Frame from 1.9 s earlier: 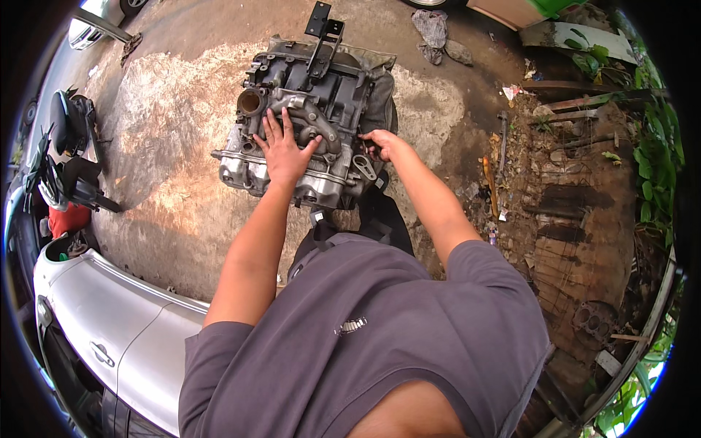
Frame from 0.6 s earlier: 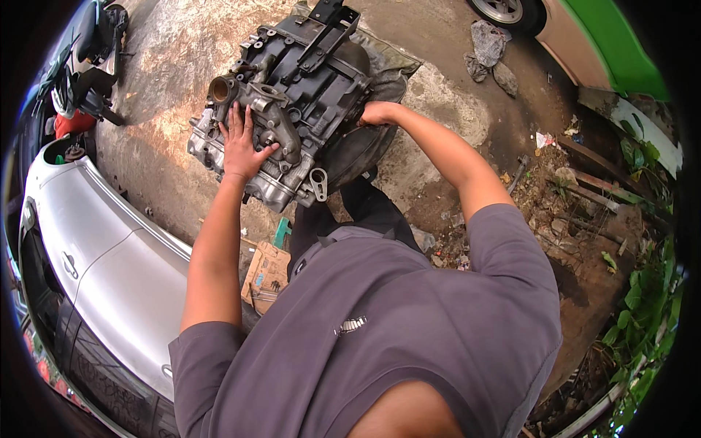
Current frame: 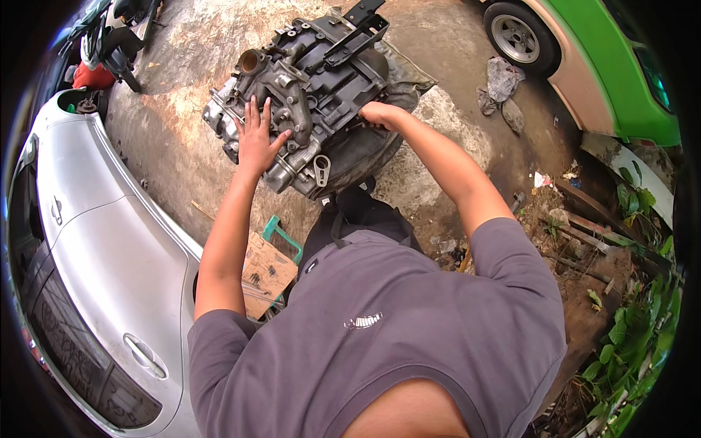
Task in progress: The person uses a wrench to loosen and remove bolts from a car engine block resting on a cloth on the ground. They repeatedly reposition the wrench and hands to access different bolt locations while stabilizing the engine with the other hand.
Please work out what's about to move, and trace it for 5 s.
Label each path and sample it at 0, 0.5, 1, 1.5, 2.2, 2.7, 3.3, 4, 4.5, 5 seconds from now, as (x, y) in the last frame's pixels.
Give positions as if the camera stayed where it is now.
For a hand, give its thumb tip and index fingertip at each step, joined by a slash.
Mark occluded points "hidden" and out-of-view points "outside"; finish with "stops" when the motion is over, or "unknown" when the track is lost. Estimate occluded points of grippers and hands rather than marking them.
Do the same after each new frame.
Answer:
metal wrench: (357, 124) (351, 131) (373, 135) (378, 135) (360, 121) (363, 131) (367, 142) (363, 135) (356, 132) (360, 121)
left hand: (289, 131)/(267, 99) (287, 136)/(274, 107) (283, 139)/(276, 110) (278, 142)/(271, 112) (279, 146)/(255, 131) (284, 144)/(260, 127) (290, 141)/(270, 124) (280, 149)/(258, 133) stops
right hand: (362, 118)/(365, 124) (351, 141)/(350, 145) (377, 144)/(376, 145) (384, 138)/(380, 139) (368, 119)/(368, 116) (358, 126)/(357, 124) (373, 146)/(375, 141) (368, 139)/(370, 135) (361, 133)/(367, 126) (365, 120)/(372, 110)

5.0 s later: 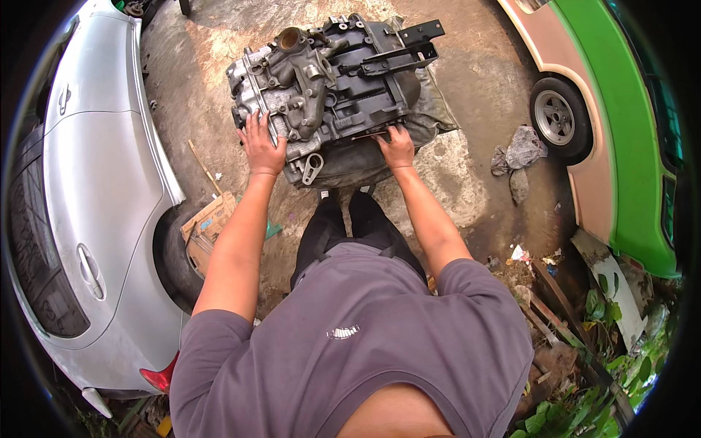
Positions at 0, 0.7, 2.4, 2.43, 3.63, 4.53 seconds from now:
metal wrench: (370, 135) (377, 138) (372, 149) (370, 149) (372, 135) hidden
right hand: (375, 136)/(386, 129) (391, 150)/(383, 144) (374, 154)/(378, 151) (374, 154)/(378, 151) (384, 137)/(384, 133) (378, 127)/(381, 129)

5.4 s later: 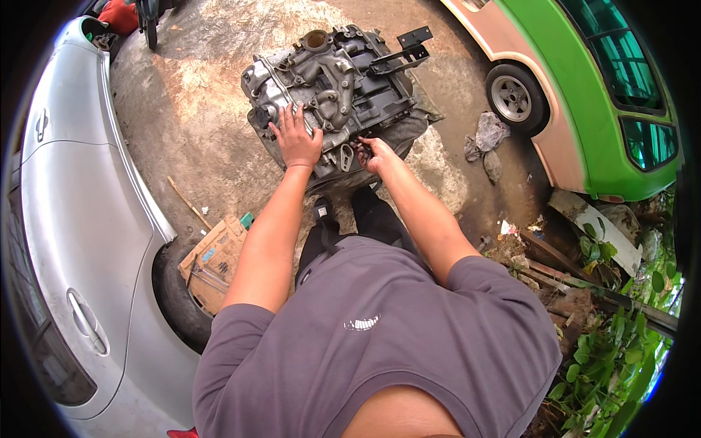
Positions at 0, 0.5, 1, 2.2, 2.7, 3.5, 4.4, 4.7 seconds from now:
metal wrench: (365, 148) (386, 143) (383, 127) (376, 145) (384, 131) (365, 144) (391, 143) (385, 135)
right hand: (360, 138)/(358, 140) (385, 141)/(379, 147) (383, 125)/(380, 133) (378, 151)/(374, 152) (381, 130)/(388, 132) (363, 138)/(360, 141) (396, 143)/(394, 151) (385, 131)/(386, 136)

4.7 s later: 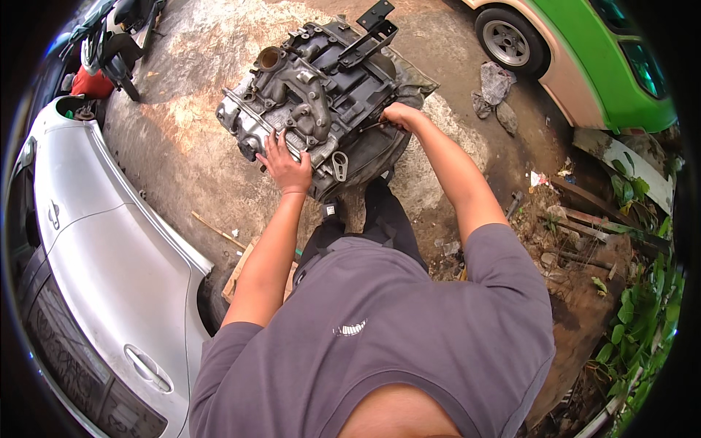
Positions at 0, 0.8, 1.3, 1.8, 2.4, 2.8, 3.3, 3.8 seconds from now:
metal wrench: (380, 123) (377, 113) (379, 118) (381, 122) (377, 125) (378, 124) (361, 130) (379, 140)
right hand: (379, 119)/(382, 123) (375, 108)/(375, 114) (358, 144)/(361, 145) (373, 130)/(368, 133) (362, 128)/(359, 127) (360, 128)/(359, 131) (356, 133)/(361, 133) (381, 146)/(380, 148)

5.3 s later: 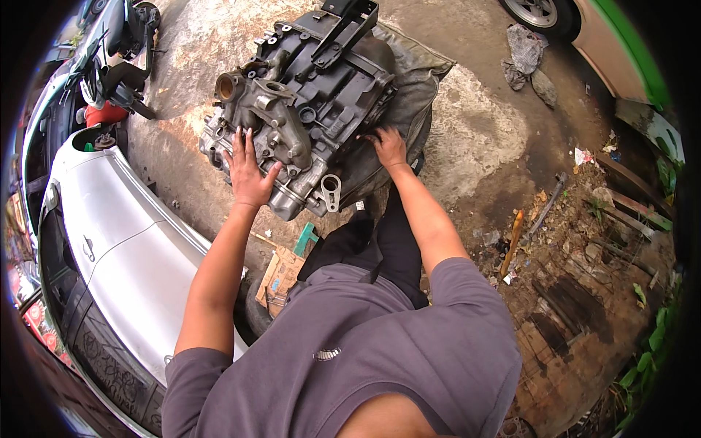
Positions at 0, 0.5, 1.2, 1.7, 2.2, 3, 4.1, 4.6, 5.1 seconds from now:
metal wrench: (369, 135) (374, 123) (365, 156) (381, 145) (361, 151) (366, 143) (369, 128) (386, 143) (363, 146)
right hand: (368, 138)/(374, 130) (384, 122)/(387, 113) (375, 167)/(369, 164) (387, 157)/(384, 151) (359, 149)/(352, 151) (360, 143)/(364, 138) (384, 126)/(380, 123) (388, 146)/(381, 153) (365, 141)/(354, 151)

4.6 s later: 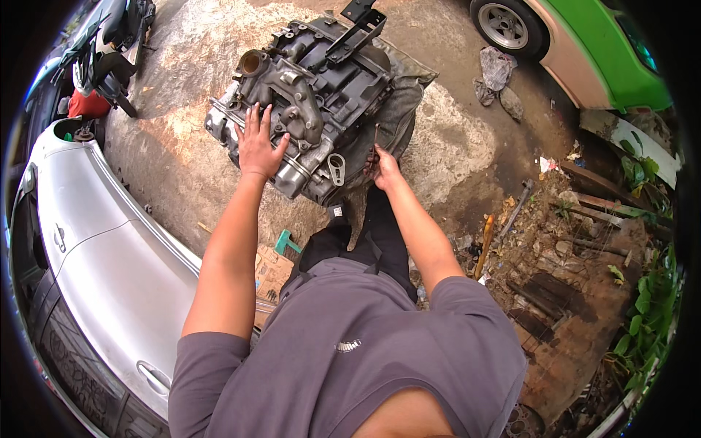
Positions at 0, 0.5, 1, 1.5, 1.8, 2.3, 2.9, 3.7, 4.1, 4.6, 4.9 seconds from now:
metal wrench: (376, 140) (355, 142) (352, 147) (355, 144) (362, 135) (369, 121) (407, 143) (385, 118) (389, 120) (397, 98) (349, 87)
right hand: (377, 143)/(370, 150) (357, 137)/(347, 146) (351, 137)/(331, 148) (354, 140)/(345, 149) (360, 137)/(366, 133) (376, 120)/(381, 107) (405, 132)/(403, 136) (359, 126)/(365, 122) (363, 128)/(373, 126) (378, 122)/(390, 119) (344, 126)/(348, 116)

